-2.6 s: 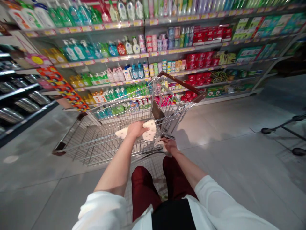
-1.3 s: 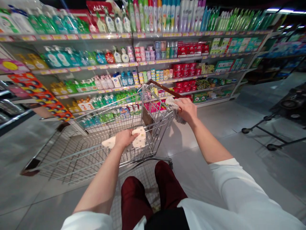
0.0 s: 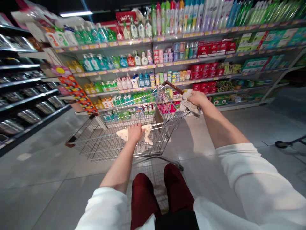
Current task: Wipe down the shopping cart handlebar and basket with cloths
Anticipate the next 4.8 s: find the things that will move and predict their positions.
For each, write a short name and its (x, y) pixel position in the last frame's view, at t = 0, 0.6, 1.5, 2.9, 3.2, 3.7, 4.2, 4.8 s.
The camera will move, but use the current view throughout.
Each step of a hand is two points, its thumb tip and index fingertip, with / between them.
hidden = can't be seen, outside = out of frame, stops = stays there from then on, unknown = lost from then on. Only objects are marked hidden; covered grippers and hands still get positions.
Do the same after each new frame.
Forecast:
metal shopping cart with brown handlebar: (136, 126) (133, 125) (130, 128) (126, 133) (126, 134) (131, 136) (136, 133) (137, 137)
cream spotted cloth: (141, 134) (143, 128) (138, 123) (84, 143) (62, 151) (68, 151) (77, 146) (78, 151)
gray cloth: (189, 104) (174, 107) (165, 97) (142, 109) (137, 117) (162, 114) (167, 114) (174, 117)
left hand: (145, 129)/(142, 127) (142, 122)/(142, 123) (152, 107)/(149, 107) (96, 144)/(88, 146) (79, 152)/(67, 158) (84, 151)/(73, 153) (91, 144)/(82, 145) (90, 149)/(85, 149)
right hand: (188, 99)/(187, 95) (176, 103)/(176, 100) (166, 93)/(167, 89) (146, 111)/(146, 106) (143, 119)/(141, 114) (169, 118)/(164, 111) (172, 116)/(172, 110) (178, 120)/(178, 114)

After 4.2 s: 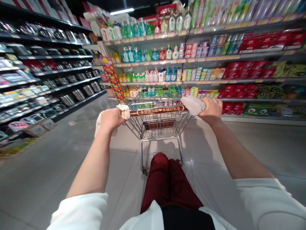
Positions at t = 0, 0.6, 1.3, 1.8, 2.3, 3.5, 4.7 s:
metal shopping cart with brown handlebar: (158, 119) (159, 122) (164, 119) stops
cream spotted cloth: (116, 115) (117, 118) (114, 129) (114, 132) (118, 131) hidden (162, 120)
gray cloth: (193, 105) (201, 109) (221, 127) (205, 128) (192, 129) (192, 121) (186, 120)
left hand: (126, 116)/(119, 116) (126, 119)/(121, 119) (125, 136)/(124, 132) (136, 133)/(134, 130) (123, 137)/(113, 126) unknown
right hand: (198, 108)/(199, 102) (205, 112)/(206, 106) (222, 131)/(227, 122) unknown

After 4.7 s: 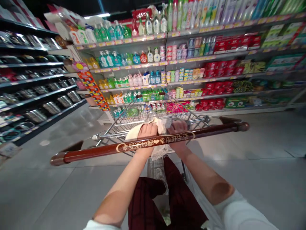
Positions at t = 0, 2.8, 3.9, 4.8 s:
cream spotted cloth: (149, 130) (120, 133) (145, 141) (132, 141)
gray cloth: (175, 125) hidden (161, 144) (180, 139)
left hand: (152, 131)/(153, 127) (124, 137)/(119, 133) (141, 142)/(142, 134) (126, 135)/(125, 133)

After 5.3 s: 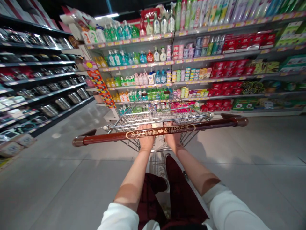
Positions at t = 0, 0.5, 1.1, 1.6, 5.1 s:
cream spotted cloth: (154, 138) (133, 136) (152, 134) (142, 132) (152, 123)
gray cloth: (164, 141) (164, 140) (164, 140) (180, 137) (168, 124)
left hand: (152, 130)/(151, 127) (129, 134)/(130, 129) (148, 131)/(147, 129) (138, 132)/(137, 130) (156, 127)/(152, 119)

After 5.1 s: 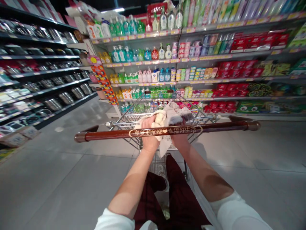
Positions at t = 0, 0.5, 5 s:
cream spotted cloth: (155, 121) (156, 120) (84, 146)
gray cloth: (172, 123) (176, 121) (225, 130)
left hand: (159, 125)/(155, 117) (157, 125)/(157, 119) (116, 138)/(113, 124)
right hand: (169, 130)/(167, 127) (175, 127)/(173, 129) (221, 135)/(211, 119)

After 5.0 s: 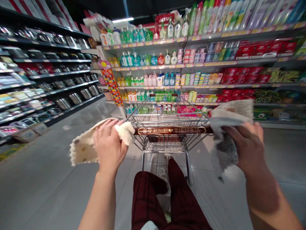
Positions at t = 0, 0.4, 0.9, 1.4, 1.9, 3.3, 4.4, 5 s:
metal shopping cart with brown handlebar: (164, 125) (164, 125) (164, 125) (160, 125) (161, 125) (166, 124) (167, 117) (166, 113)
cream spotted cloth: (98, 141) (131, 134) (139, 131) (113, 128) (113, 125) (119, 115) (162, 114) (151, 114)
gray cloth: (229, 133) (203, 143) (180, 134) (214, 139) (220, 137) (211, 127) (203, 120) (204, 122)
left hand: (125, 136)/(123, 122) (145, 134)/(148, 118) (173, 135)/(171, 119) (120, 128)/(116, 124) (118, 125)/(114, 121) (124, 115)/(120, 113) (177, 118)/(180, 108) (147, 116)/(153, 106)
right hand: (225, 138)/(215, 122) (202, 137)/(195, 121) (182, 130)/(181, 127) (217, 129)/(211, 123) (224, 129)/(220, 123) (212, 118)/(214, 117) (208, 110)/(207, 110) (206, 111)/(205, 110)

